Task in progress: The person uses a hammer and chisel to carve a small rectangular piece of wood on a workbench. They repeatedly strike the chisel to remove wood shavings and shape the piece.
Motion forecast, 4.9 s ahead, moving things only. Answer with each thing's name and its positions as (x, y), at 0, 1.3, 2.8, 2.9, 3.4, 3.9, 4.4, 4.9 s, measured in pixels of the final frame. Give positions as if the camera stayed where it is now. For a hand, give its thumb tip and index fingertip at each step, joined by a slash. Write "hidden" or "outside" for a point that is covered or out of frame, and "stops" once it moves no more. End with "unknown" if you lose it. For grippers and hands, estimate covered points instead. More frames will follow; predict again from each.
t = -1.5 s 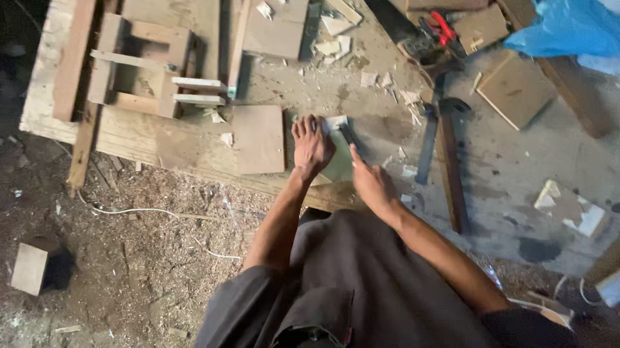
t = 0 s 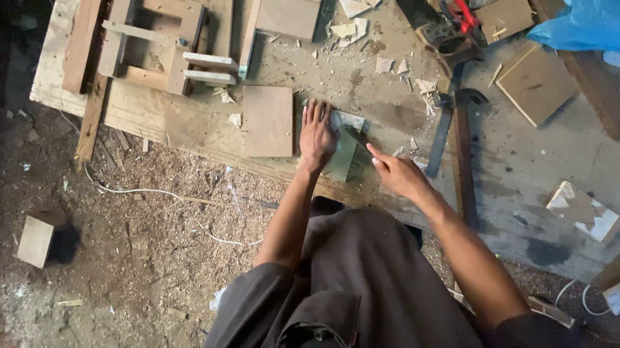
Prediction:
yellow-handled chisel: (374, 153) (371, 154) (382, 162) (381, 161) (369, 132) (372, 104) (373, 108) (368, 103)
claw hammer with wooden handle: (462, 151) (462, 151) (462, 151) (462, 151) (462, 151) (466, 154) (461, 160) (479, 132)
left hand: (337, 131)/(327, 105) (336, 127)/(332, 106) (397, 198)/(402, 174) (405, 196)/(409, 173) (412, 158)/(401, 135) (424, 111)/(410, 99) (414, 107)/(413, 100) (412, 92)/(406, 88)
right hand: (373, 160)/(366, 142) (377, 168)/(370, 145) (428, 152)/(420, 147) (429, 155)/(422, 147) (422, 169)/(428, 163) (453, 165)/(475, 153) (448, 152)/(458, 148) (469, 129)/(474, 135)

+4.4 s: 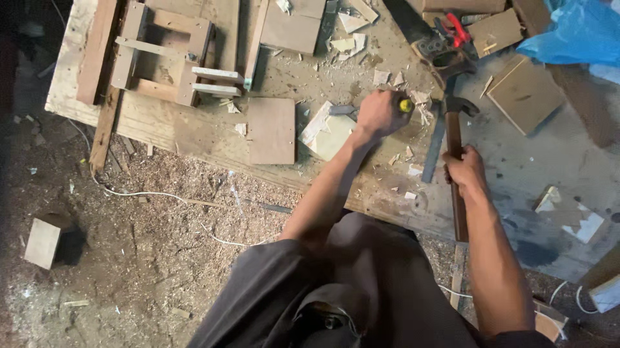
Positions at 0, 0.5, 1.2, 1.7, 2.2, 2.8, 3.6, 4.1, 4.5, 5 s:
yellow-handled chisel: (369, 108) (365, 103) (364, 99) (349, 103) (337, 118) (383, 157) (299, 113) (307, 99) (323, 101) (332, 96)
claw hammer with wooden handle: (455, 159) (470, 130) (474, 146) (447, 145) (445, 145) (465, 147) (437, 152) (438, 160) (435, 159) (416, 45)
left hand: (408, 107)/(407, 100) (407, 93)/(401, 89) (406, 92)/(400, 92) (391, 91)/(385, 90) (379, 109)/(373, 110) (406, 177)/(404, 172) (281, 89)/(285, 93) (300, 61)/(295, 63) (325, 65)/(321, 67) (338, 64)/(331, 69)
right hand: (443, 152)/(452, 148) (461, 128)/(465, 133) (458, 149)/(465, 152) (439, 150)/(448, 153) (443, 147)/(454, 145) (457, 150)/(467, 153) (432, 150)/(439, 151) (429, 154)/(436, 157) (426, 153)/(434, 151) (402, 52)/(399, 10)

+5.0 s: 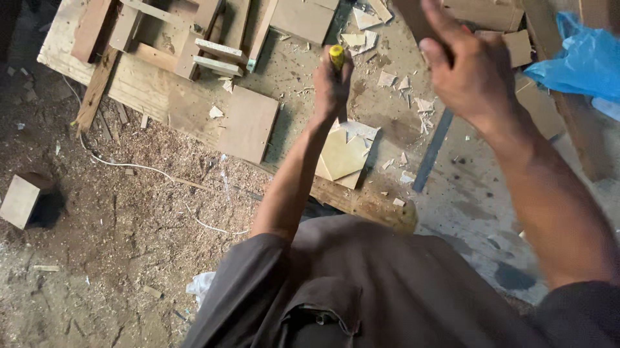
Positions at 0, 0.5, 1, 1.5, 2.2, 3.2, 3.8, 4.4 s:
yellow-handled chisel: (339, 85) (342, 87) (332, 95) (337, 136) (426, 173) (391, 194) (383, 194) (367, 201)
claw hammer with wooden handle: (436, 41) (428, 33) (449, 83) (451, 150) (444, 157) stops
small carved wood piece with star pattern: (346, 153) (346, 153) (346, 153) (346, 153) (352, 157) (341, 140) (343, 142) (342, 137)
left hand: (349, 53)/(342, 58) (353, 58)/(350, 60) (340, 63)/(338, 74) (360, 134)/(346, 127) (364, 191)/(334, 144) (341, 126)/(338, 102) (345, 131)/(341, 105) (348, 134)/(349, 109)
right hand: (419, 47)/(423, 2) (425, 37)/(419, 11) (439, 84)/(449, 49) (450, 147)/(461, 144) (422, 172)/(419, 179) (390, 205)/(381, 188) (391, 202)/(375, 187) (367, 215)/(362, 197)

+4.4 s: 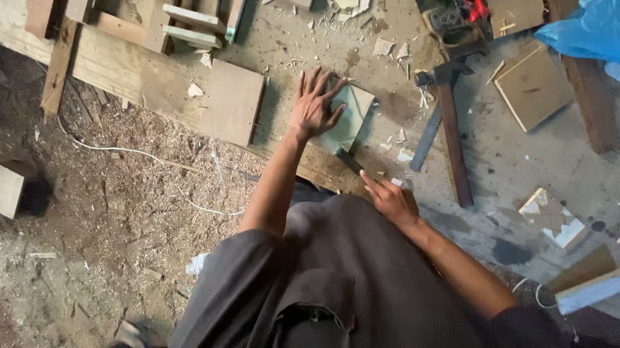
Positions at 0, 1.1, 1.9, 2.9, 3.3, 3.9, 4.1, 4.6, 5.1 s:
yellow-handled chisel: (368, 179) (375, 172) (385, 158) (390, 155) (384, 157) (381, 163) (376, 169) (377, 161) (377, 167)
left hand: (346, 108)/(346, 80) (339, 98)/(333, 72) (340, 103)/(334, 77) (339, 104)/(335, 79) (337, 99)/(333, 74) (333, 98)/(327, 72) (331, 100)/(324, 74) stops
right hand: (368, 194)/(363, 175) (374, 184)/(366, 164) (390, 171)/(372, 158) (404, 169)/(386, 155) (392, 166)/(378, 151) (387, 176)/(374, 157) (379, 182)/(370, 161) (387, 173)/(372, 154) (382, 182)/(371, 161)

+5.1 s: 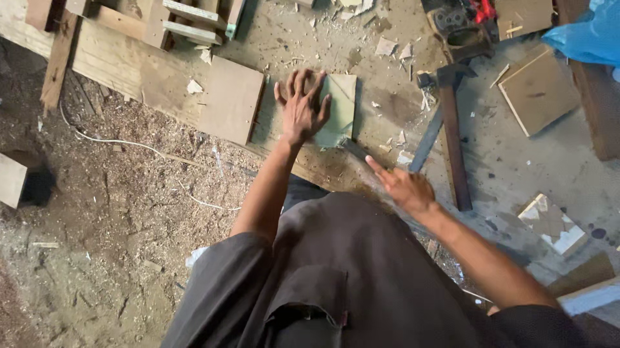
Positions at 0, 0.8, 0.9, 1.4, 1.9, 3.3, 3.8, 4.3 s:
yellow-handled chisel: (376, 166) (375, 167) (374, 163) (372, 155) (375, 147) (370, 132) (371, 124) (368, 126)
left hand: (329, 99)/(323, 73) (326, 97)/(315, 71) (325, 98)/(314, 73) (316, 95)/(296, 74) (329, 89)/(320, 66) (326, 93)/(322, 74) (325, 91)/(321, 71) (323, 92)/(320, 68)
right hand: (380, 182)/(369, 160) (370, 175)/(368, 152) (378, 176)/(370, 154) (368, 169)/(368, 148) (374, 150)/(370, 135) (363, 139)/(363, 121) stops

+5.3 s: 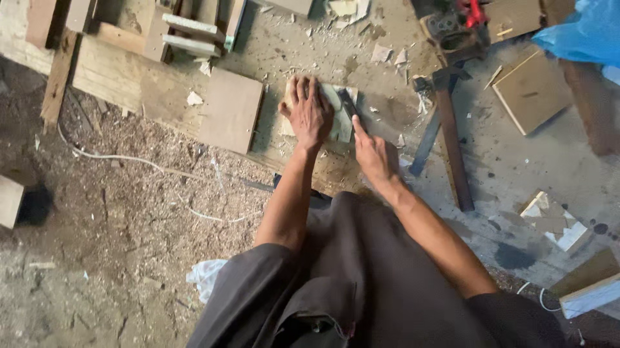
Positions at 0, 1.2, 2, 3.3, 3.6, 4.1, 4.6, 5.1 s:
yellow-handled chisel: (359, 127) (362, 139) (358, 142) (350, 148) (350, 152) (358, 143) stops
left hand: (321, 97)/(312, 79) (323, 103)/(315, 83) (328, 114)/(321, 84) (321, 109)/(316, 87) (318, 102)/(310, 79) (322, 113)/(318, 86) (324, 112)/(322, 90) (323, 110)/(322, 90)
right hand: (355, 135)/(354, 114) (359, 146)/(358, 127) (355, 141)/(350, 126) (352, 149)/(349, 136) (349, 151)/(346, 136) (360, 156)/(362, 134) (354, 162)/(356, 141) (350, 164)/(354, 143)

